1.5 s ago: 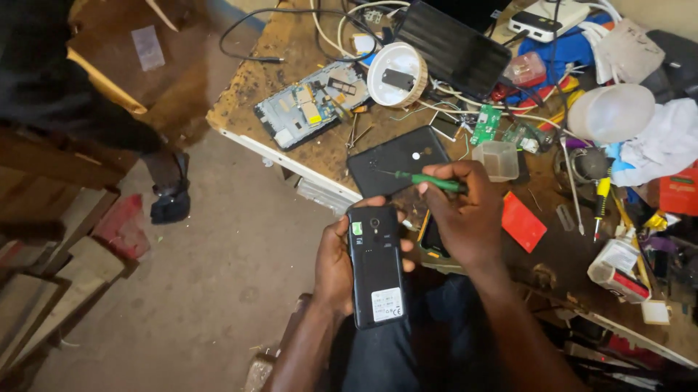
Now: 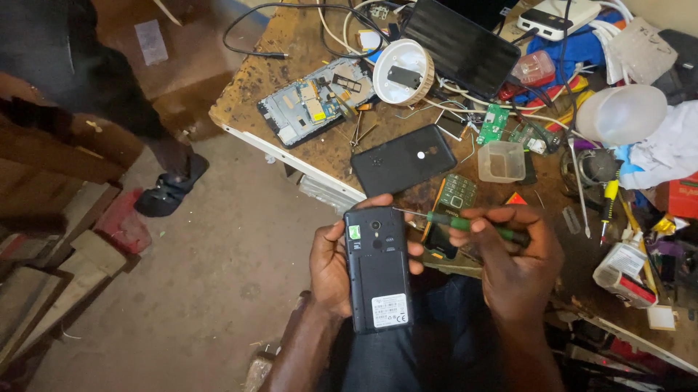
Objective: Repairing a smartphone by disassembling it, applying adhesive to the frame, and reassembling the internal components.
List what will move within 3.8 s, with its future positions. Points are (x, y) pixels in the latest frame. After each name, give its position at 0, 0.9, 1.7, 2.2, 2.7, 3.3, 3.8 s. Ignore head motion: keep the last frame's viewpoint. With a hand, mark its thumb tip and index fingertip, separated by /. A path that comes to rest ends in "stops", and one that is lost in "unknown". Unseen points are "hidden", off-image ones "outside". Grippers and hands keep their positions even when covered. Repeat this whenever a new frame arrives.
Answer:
green screwdriver: (462, 224) (464, 227) (464, 227) (466, 232) (462, 235) (448, 226) (460, 230)
left hand: (344, 223)/(389, 197) (345, 223)/(392, 199) (345, 222)/(392, 198) (349, 223)/(395, 200) (352, 225)/(398, 203) (355, 226)/(401, 210) (355, 227)/(400, 211)
right hand: (479, 220)/(492, 218) (478, 224)/(493, 222) (479, 224)/(491, 221) (482, 231)/(496, 231) (473, 235)/(490, 232) (445, 242)/(441, 214) (438, 227)/(452, 228)

